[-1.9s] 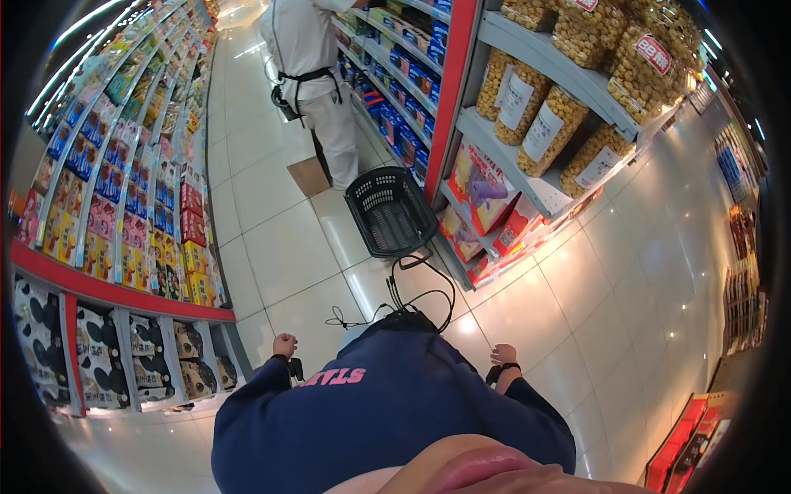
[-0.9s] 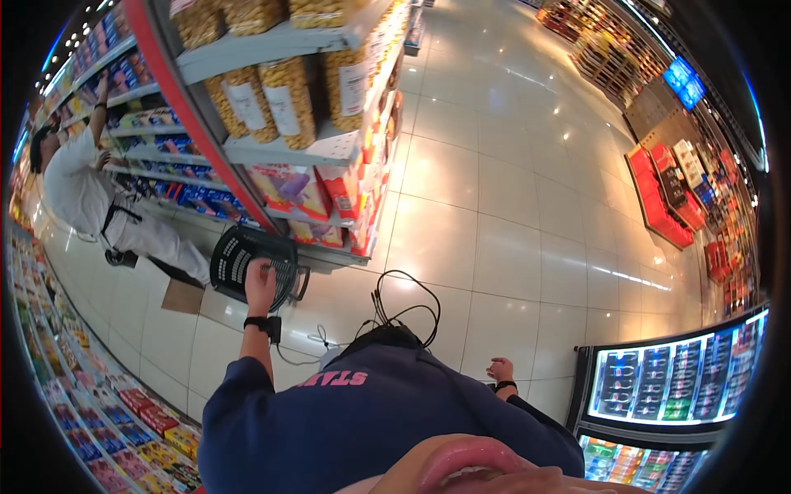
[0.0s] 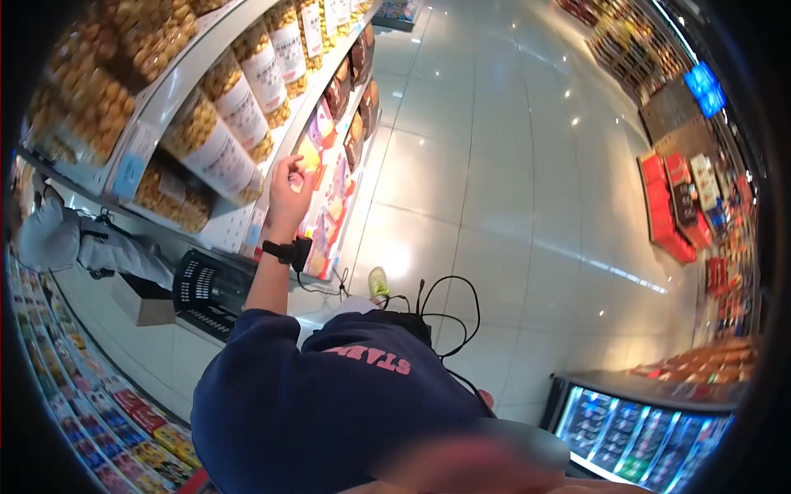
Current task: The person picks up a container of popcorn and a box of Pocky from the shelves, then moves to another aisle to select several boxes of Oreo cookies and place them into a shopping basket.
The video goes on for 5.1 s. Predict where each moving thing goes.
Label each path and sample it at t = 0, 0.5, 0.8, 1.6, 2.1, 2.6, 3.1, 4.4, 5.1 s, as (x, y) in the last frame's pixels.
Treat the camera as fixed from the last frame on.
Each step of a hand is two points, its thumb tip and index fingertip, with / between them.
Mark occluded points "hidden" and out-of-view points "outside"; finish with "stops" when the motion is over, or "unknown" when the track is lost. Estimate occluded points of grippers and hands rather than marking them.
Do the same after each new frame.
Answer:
left hand: (310, 174)/(302, 160) (337, 79)/(330, 67) (364, 45)/(355, 37) outside outside outside outside outside outside
right hand: (479, 391)/(480, 388) (532, 247)/(531, 246) (547, 167)/(547, 168) (500, 25)/(501, 27) (466, 1)/(466, 3) outside outside outside outside

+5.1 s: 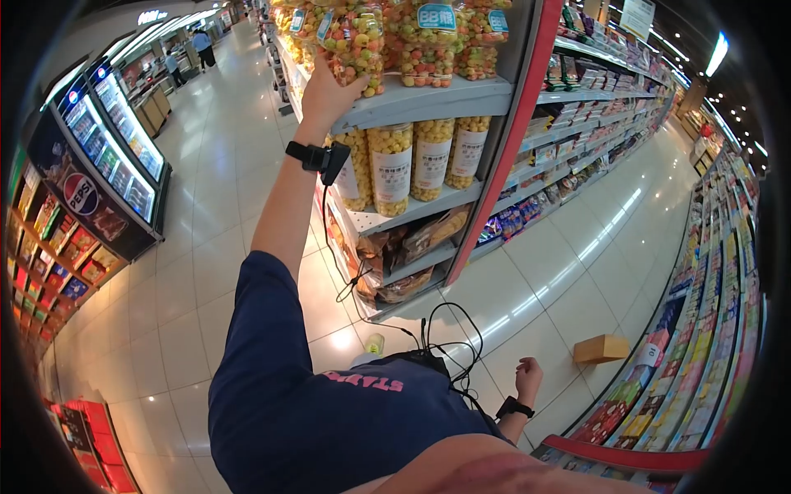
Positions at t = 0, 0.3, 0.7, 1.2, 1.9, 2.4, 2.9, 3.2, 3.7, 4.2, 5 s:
left hand: (369, 78)/(329, 55) (365, 83)/(335, 65) (339, 133)/(319, 99) (258, 258)/(252, 243) (262, 254)/(259, 239) (238, 271)/(232, 259) (192, 228)/(191, 224) (203, 191)/(205, 191) (197, 153)/(200, 150) (213, 112)/(214, 112) (292, 64)/(293, 65)
right hand: (524, 369)/(522, 362) (514, 366)/(511, 359) (522, 234)/(522, 229) (438, 85)/(467, 76) (407, 78)/(439, 69) (438, 126)/(464, 115) (329, 306)/(337, 309) (279, 247)/(286, 250) (273, 159)/(277, 162) (278, 142)/(279, 146) (317, 115)/(316, 119)

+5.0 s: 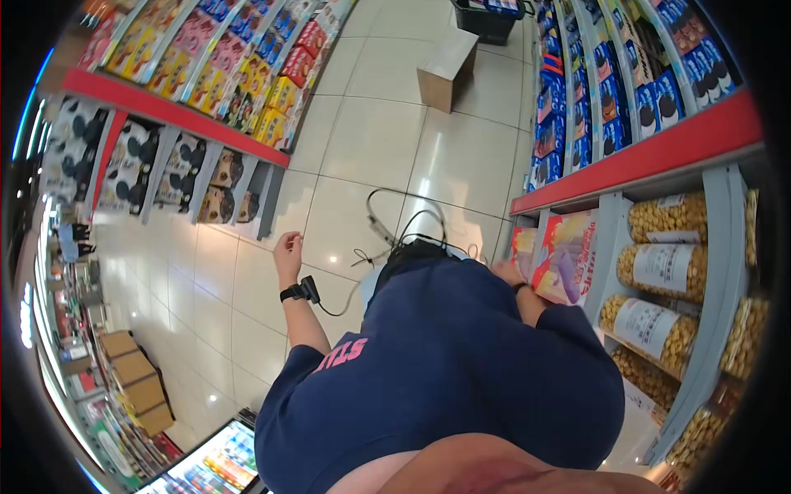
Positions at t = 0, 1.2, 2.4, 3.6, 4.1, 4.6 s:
blue and pink Oreo box: hidden hidden (511, 0) outside (573, 15) (563, 17)
left hand: (297, 236)/(298, 234) outside outside outside outside (538, 6)/(555, 4)
right hand: (490, 267)/(491, 271) (524, 70)/(521, 73) (496, 4)/(514, 4) (539, 1)/(556, 2) (551, 7)/(571, 21) (542, 7)/(563, 24)

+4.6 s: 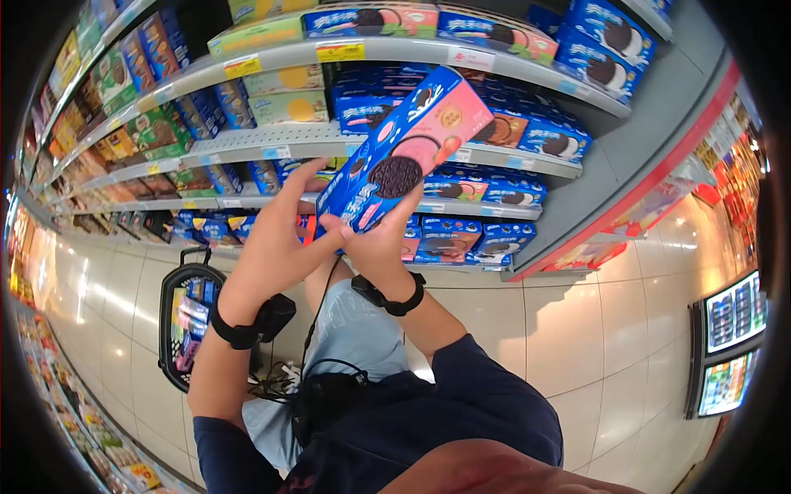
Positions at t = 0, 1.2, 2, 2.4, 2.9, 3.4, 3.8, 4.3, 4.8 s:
blue and pink Oreo box: (403, 154) (293, 239) (268, 244) (243, 245) (235, 254) (236, 257) (231, 259) (234, 256) (246, 255)
left hand: (344, 235)/(325, 169) (288, 237)/(281, 208) (276, 257)/(270, 200) (255, 263)/(246, 205) (246, 275)/(238, 213) (239, 273)/(242, 211) (223, 261)/(247, 205) (221, 259)/(246, 205) (230, 259)/(253, 205)
right hand: (323, 222)/(403, 164) (392, 257)/(423, 208) (380, 277)/(398, 234) (384, 277)/(405, 228) (373, 280)/(397, 236) (367, 288)/(386, 238) (355, 302)/(374, 256) stops

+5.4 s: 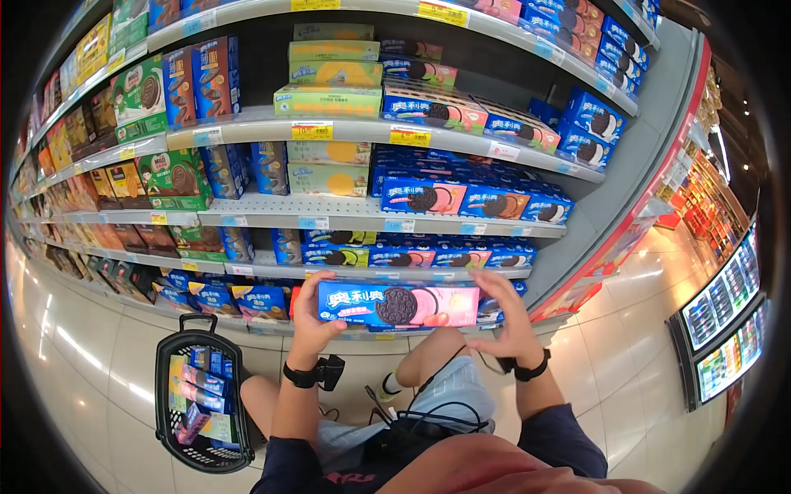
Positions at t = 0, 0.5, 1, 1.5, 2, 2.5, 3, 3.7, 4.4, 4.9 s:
blue and pink Oreo box: (398, 304) (392, 293) outside outside outside outside outside hidden hidden hidden
blue and pink Oreo box: (200, 396) (200, 396) (200, 396) (200, 396) (200, 396) (200, 396) (200, 396) (200, 396) (195, 391) (203, 305)
left hand: (346, 326)/(330, 272) (379, 320)/(350, 267) (332, 291)/(331, 270) (332, 291)/(335, 286) (328, 277)/(331, 275) (342, 275)/(345, 273) (312, 290)/(314, 288) (192, 419)/(198, 418) (198, 393)/(201, 395) (197, 338)/(190, 313)
right hand: (464, 340)/(477, 281) (437, 306)/(422, 266) (519, 2)/outside outside outside outside (467, 150)/(455, 121) (456, 338)/(451, 327) unknown

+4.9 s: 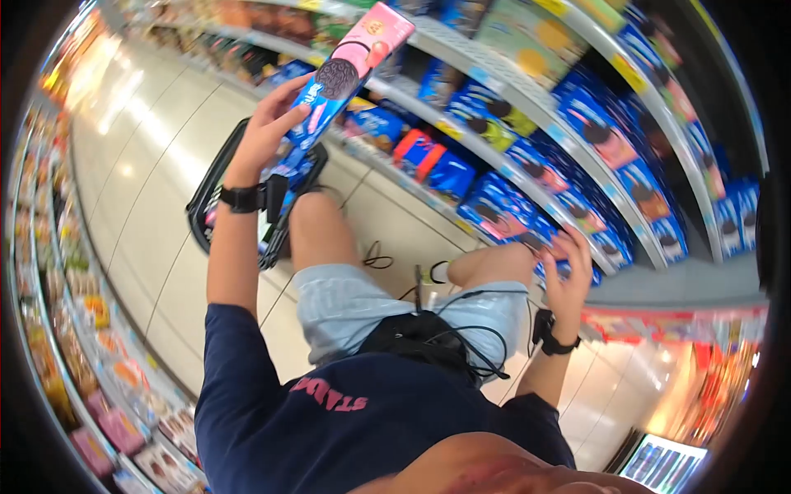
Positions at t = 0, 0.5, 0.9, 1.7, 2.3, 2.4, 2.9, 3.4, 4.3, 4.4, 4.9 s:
blue and pink Oreo box: (340, 77) (551, 240) (539, 236) (512, 196) (522, 232) (528, 241) (527, 246) (529, 250) (526, 247) (526, 245) (529, 241)
left hand: (309, 109)/(315, 81) (515, 230)/(532, 213) (503, 218)/(512, 188) (457, 206)/(459, 153) (475, 247)/(478, 185) (481, 256)/(484, 193) (485, 251)/(491, 190) (485, 253)/(496, 195) unknown
right hand: (552, 254)/(557, 238) (576, 276)/(631, 244) (565, 276)/(593, 249) (552, 241)/(589, 209) (564, 290)/(599, 235) (579, 299)/(606, 238) (566, 302)/(604, 245) (559, 303)/(597, 253) (558, 294)/(590, 252) (557, 294)/(589, 253) (554, 288)/(593, 254)

